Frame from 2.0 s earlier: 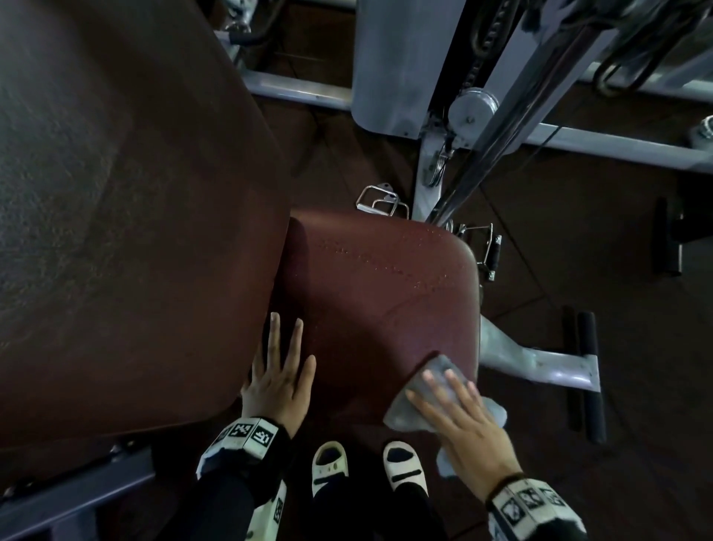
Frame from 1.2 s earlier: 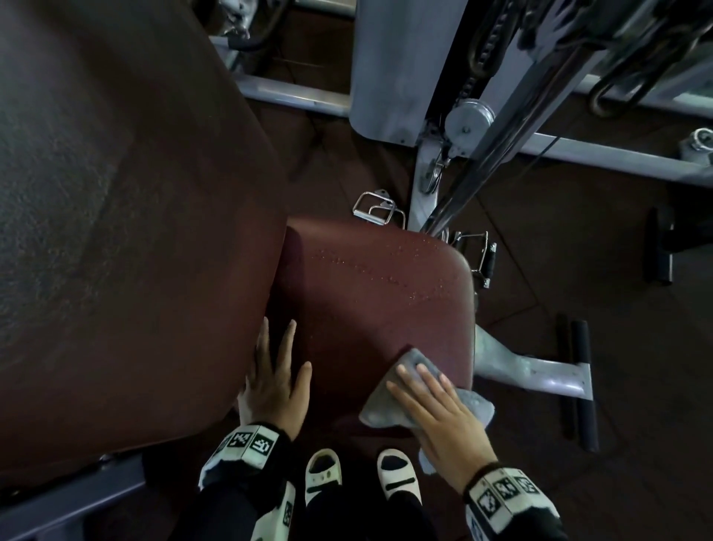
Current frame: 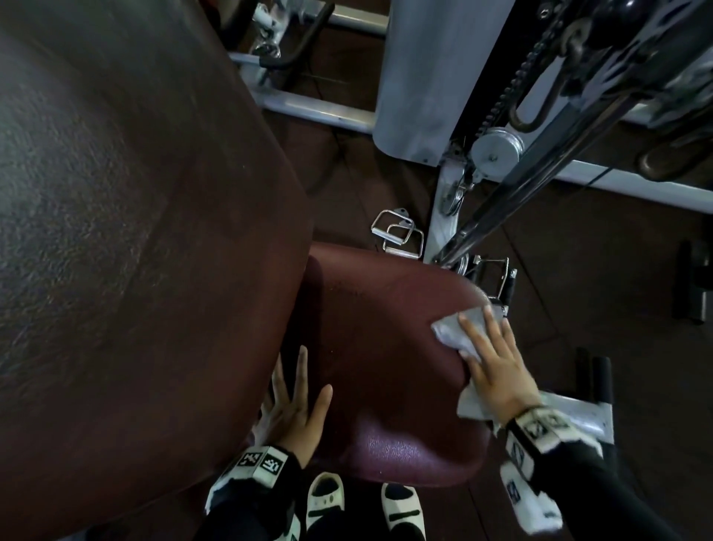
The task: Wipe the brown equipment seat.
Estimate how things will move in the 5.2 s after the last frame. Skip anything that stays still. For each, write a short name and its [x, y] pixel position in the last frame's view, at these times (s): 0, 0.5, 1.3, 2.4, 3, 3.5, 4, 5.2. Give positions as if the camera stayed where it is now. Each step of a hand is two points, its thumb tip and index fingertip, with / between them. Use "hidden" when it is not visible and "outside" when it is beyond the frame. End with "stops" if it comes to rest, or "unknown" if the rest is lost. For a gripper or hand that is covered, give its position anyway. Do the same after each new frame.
gray cleaning cloth: [474, 355] [422, 308] [423, 306] [354, 326] [418, 313] [337, 281] [374, 339] [354, 350]
left hand: [329, 388]/[300, 348] [330, 387]/[299, 347] [329, 386]/[299, 347] [319, 396]/[268, 385] [318, 399]/[272, 382] [317, 398]/[272, 381] [317, 399]/[273, 379] [395, 352]/[357, 319]
right hand: [464, 351]/[458, 315] [403, 304]/[396, 275] [402, 306]/[399, 274] [353, 350]/[315, 317] [416, 327]/[381, 301] [331, 291]/[310, 265] [379, 366]/[340, 336] [422, 303]/[416, 267]

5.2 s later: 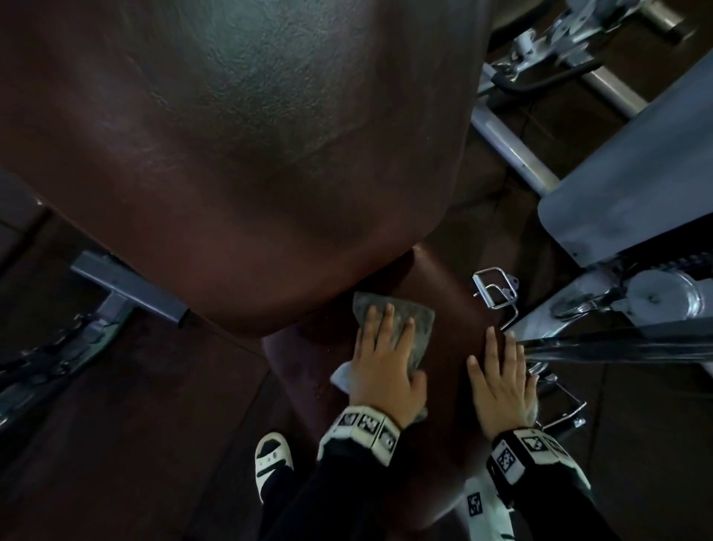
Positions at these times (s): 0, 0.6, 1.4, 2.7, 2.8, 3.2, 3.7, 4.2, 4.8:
gray cleaning cloth: [388, 346] [328, 346] [339, 342] [315, 392] [342, 387] [400, 374] [396, 356] [438, 294] [500, 345]
left hand: [417, 376]/[408, 326] [351, 330]/[336, 298] [362, 330]/[353, 300] [353, 389]/[329, 353] [384, 390]/[365, 352] [387, 366]/[374, 331] [340, 350]/[307, 313] [351, 351]/[317, 314] [350, 352]/[316, 315]
right hand: [473, 360]/[493, 328] [473, 357]/[493, 328] [472, 364]/[489, 332] [470, 362]/[492, 328] [470, 361]/[493, 327] [467, 360]/[491, 329] [378, 370]/[386, 325] [425, 275]/[430, 259] [482, 319]/[479, 297]

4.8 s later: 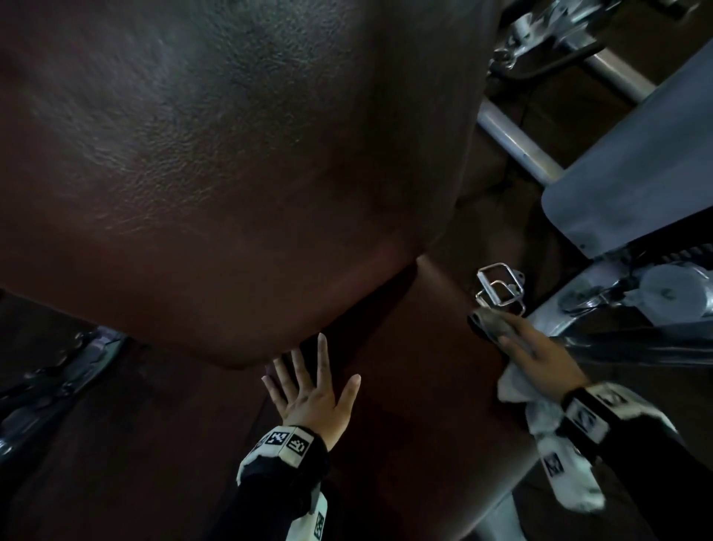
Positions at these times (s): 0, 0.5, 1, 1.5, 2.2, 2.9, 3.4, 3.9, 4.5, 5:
gray cleaning cloth: [513, 359] [472, 308] [547, 440] [527, 379] [517, 468] [426, 540] [449, 505] [411, 478] outside [309, 417]
left hand: [356, 373]/[319, 335] [357, 372]/[319, 335] [358, 373]/[320, 335] [358, 373]/[322, 335] [361, 377]/[325, 334] [354, 385]/[324, 341] [407, 484]/[388, 410] [468, 525]/[465, 474] [437, 525]/[374, 508] [314, 398]/[275, 377]
right hand: [493, 333]/[489, 310] [460, 296]/[452, 271] [539, 416]/[539, 379] [525, 358]/[525, 335] [525, 450]/[553, 438] [443, 530]/[485, 524] [477, 539]/[482, 498] [533, 475]/[516, 438] [494, 446]/[494, 390] [493, 443]/[496, 394]

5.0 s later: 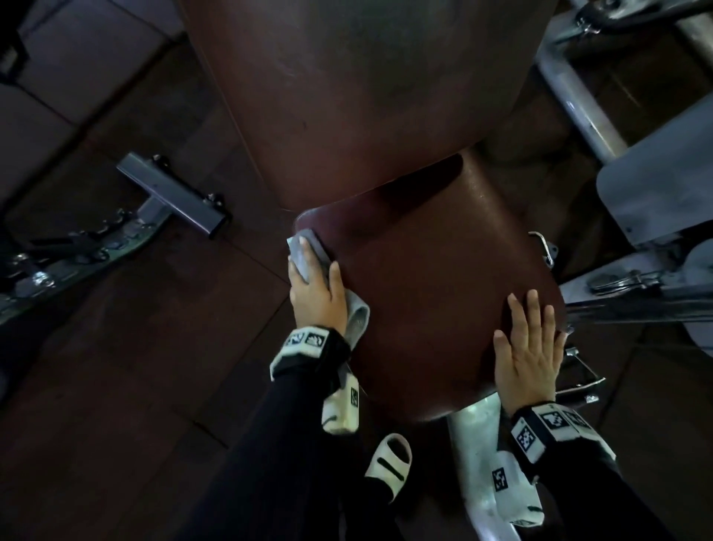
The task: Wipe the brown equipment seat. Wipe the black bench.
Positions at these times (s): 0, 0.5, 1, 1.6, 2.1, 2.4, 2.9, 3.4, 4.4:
gray cleaning cloth: [325, 284] [349, 347] [317, 251] [319, 289] hidden hidden hidden hidden hidden
left hand: [335, 262]/[302, 238] [375, 333]/[337, 302] [327, 218]/[321, 207] [329, 275]/[311, 239] unknown

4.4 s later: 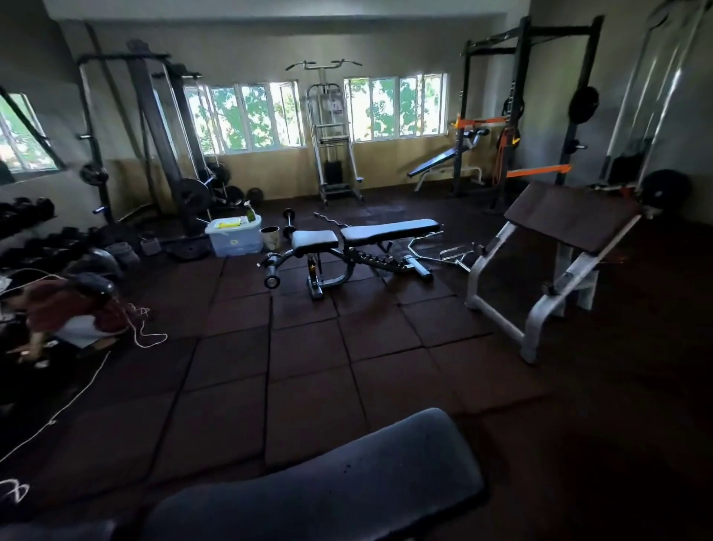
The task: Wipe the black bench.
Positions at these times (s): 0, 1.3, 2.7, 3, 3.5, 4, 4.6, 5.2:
gray cleaning cloth: hidden hidden [407, 507] [442, 464] [407, 511] [461, 467] [418, 508] [461, 454]

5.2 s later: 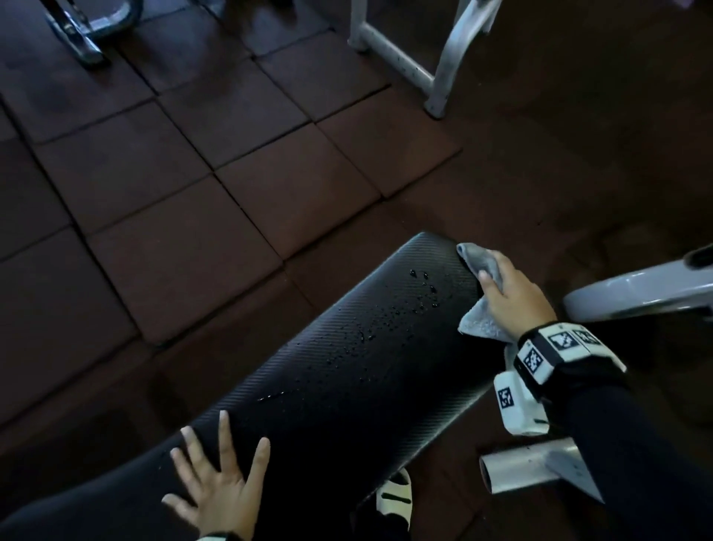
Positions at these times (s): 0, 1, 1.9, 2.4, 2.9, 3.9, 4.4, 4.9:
gray cleaning cloth: [483, 292] [443, 267] [419, 273] [427, 346] [419, 263] [270, 407] [330, 342] [324, 420]
left hand: [263, 441]/[214, 413] [267, 444]/[221, 416] [268, 445]/[224, 417] [265, 446]/[223, 416] [245, 467]/[217, 430] [195, 535]/[158, 502] stops
right hand: [483, 272]/[488, 251] [422, 263]/[415, 237] [397, 271]/[388, 241] [431, 367]/[387, 334] [395, 259]/[392, 247] [257, 445]/[245, 435] [313, 353]/[280, 336] [324, 452]/[282, 443]

